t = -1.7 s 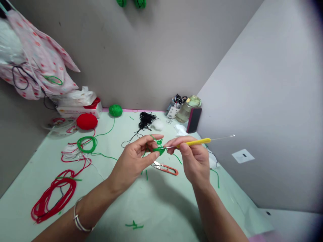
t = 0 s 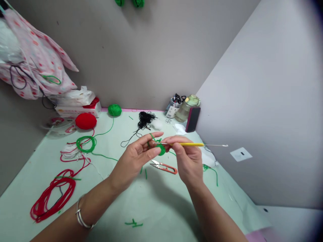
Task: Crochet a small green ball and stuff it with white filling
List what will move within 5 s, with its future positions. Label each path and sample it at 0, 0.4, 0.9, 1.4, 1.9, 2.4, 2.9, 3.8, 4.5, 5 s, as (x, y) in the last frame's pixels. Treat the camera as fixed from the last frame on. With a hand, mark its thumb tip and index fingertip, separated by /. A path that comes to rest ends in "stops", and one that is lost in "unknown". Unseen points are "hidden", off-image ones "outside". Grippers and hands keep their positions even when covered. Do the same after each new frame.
yellow-handled crochet hook: (190, 145) (192, 138) (192, 167) (170, 178) (187, 150) (194, 141) (185, 146) (193, 142) (198, 143) (188, 150)
left hand: (162, 148)/(163, 133) (159, 149)/(163, 134) (158, 148)/(158, 131) (161, 145)/(162, 135) (161, 149)/(163, 136) (154, 146)/(161, 136) (163, 151)/(165, 134) (162, 148)/(164, 142) (160, 147)/(160, 144) (165, 151)/(157, 126)
right hand: (174, 143)/(166, 144) (181, 139)/(173, 144) (172, 155)/(163, 155) (165, 155)/(153, 153) (169, 146)/(162, 146) (180, 141)/(172, 143) (170, 145)/(163, 146) (178, 141)/(170, 141) (181, 142)/(173, 143) (171, 147)/(164, 147)

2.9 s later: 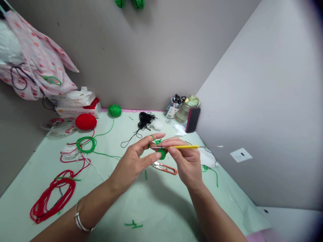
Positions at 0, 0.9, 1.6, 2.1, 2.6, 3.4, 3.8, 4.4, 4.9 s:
yellow-handled crochet hook: (185, 147) (193, 143) (197, 144) (188, 151) (194, 140) (188, 171) (189, 149) (187, 146) (192, 139)
left hand: (163, 152)/(165, 134) (162, 149)/(164, 143) (160, 147)/(160, 145) (165, 152)/(157, 127) (159, 151)/(158, 130) (162, 149)/(160, 133) (162, 149)/(162, 134) (162, 150)/(165, 135) (163, 154)/(164, 137)
right hand: (170, 146)/(163, 147) (178, 142)/(170, 142) (181, 143)/(173, 144) (171, 148)/(163, 147) (182, 141)/(173, 144) (169, 157)/(161, 152) (172, 147)/(164, 146) (174, 144)/(165, 146) (181, 141)/(172, 144)

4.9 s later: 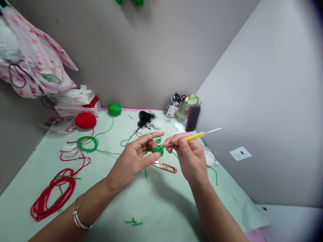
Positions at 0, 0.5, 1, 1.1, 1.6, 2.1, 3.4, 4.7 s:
yellow-handled crochet hook: (192, 137) (195, 147) (176, 180) (189, 167) (196, 141) (191, 147) (190, 147) (188, 137)
left hand: (162, 152)/(164, 135) (154, 151)/(161, 136) (163, 148)/(163, 132) (162, 146)/(163, 132) (161, 150)/(162, 129) (165, 154)/(166, 134) (163, 148)/(165, 135) (157, 151)/(166, 137)
right hand: (180, 139)/(172, 142) (177, 146)/(167, 147) (166, 155)/(155, 153) (171, 153)/(162, 149) (180, 143)/(172, 144) (174, 145)/(167, 145) (174, 143)/(165, 145) (182, 136)/(175, 142)

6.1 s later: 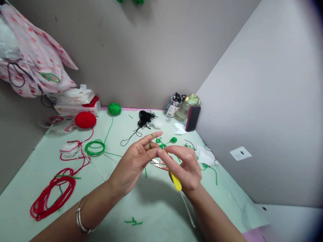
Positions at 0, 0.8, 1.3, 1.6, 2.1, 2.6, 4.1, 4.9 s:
yellow-handled crochet hook: (175, 179) (194, 138) (194, 142) (192, 137) (198, 148) (171, 181) (217, 165) outside
small green crocheted piece with working yarn: (160, 149) (155, 155) (162, 152) (158, 151) (156, 150) (157, 151) (164, 178) (175, 241)
left hand: (162, 146)/(162, 133) (157, 151)/(167, 136) (163, 150)/(167, 136) (163, 153)/(165, 137) (159, 152)/(163, 137) (165, 152)/(158, 129) (164, 172)/(184, 158) outside/(178, 203)
right hand: (164, 156)/(156, 152) (183, 138)/(176, 144) (178, 142)/(170, 144) (181, 139)/(173, 144) (179, 147)/(169, 148) (164, 156)/(153, 157) (198, 163)/(189, 165) (202, 237)/(190, 235)

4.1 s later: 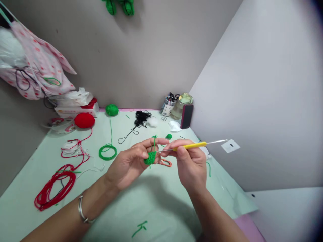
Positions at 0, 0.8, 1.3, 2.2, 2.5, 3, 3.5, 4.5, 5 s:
yellow-handled crochet hook: (193, 145) (201, 210) (209, 224) outside outside outside outside outside outside
small green crocheted piece with working yarn: (150, 158) (162, 213) (169, 236) (167, 228) (165, 225) (164, 226) (167, 219) (171, 233) (170, 237)
left hand: (150, 154)/(167, 142) (172, 222)/(166, 184) (173, 235)/(172, 206) (168, 228)/(172, 209) (166, 226)/(174, 219) (166, 224)/(176, 204) (170, 220)/(171, 197) (176, 232)/(171, 192) (173, 236)/(175, 205)
right hand: (179, 145)/(172, 148) (184, 207)/(174, 207) (202, 224)/(189, 221) outside outside outside outside (182, 239)/outside outside

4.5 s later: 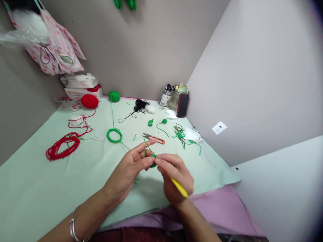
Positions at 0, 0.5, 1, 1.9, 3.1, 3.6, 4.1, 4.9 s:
yellow-handled crochet hook: (179, 188) (194, 166) (183, 159) (178, 186) (185, 156) (193, 163) (185, 156) (191, 161)
small green crocheted piece with working yarn: (153, 162) (151, 162) (155, 163) (155, 169) (155, 164) (151, 161) (160, 168) (152, 164)
left hand: (156, 156)/(157, 140) (153, 159)/(158, 144) (155, 160)/(160, 144) (158, 157)/(161, 149) (157, 162)/(158, 143) (155, 155)/(158, 144) (158, 163)/(161, 146) (155, 164)/(157, 145)
right hand: (161, 166)/(155, 161) (178, 160)/(171, 161) (167, 156)/(160, 156) (162, 165)/(157, 159) (172, 154)/(164, 157) (177, 157)/(169, 157) (174, 153)/(169, 157) (175, 159)/(166, 163)

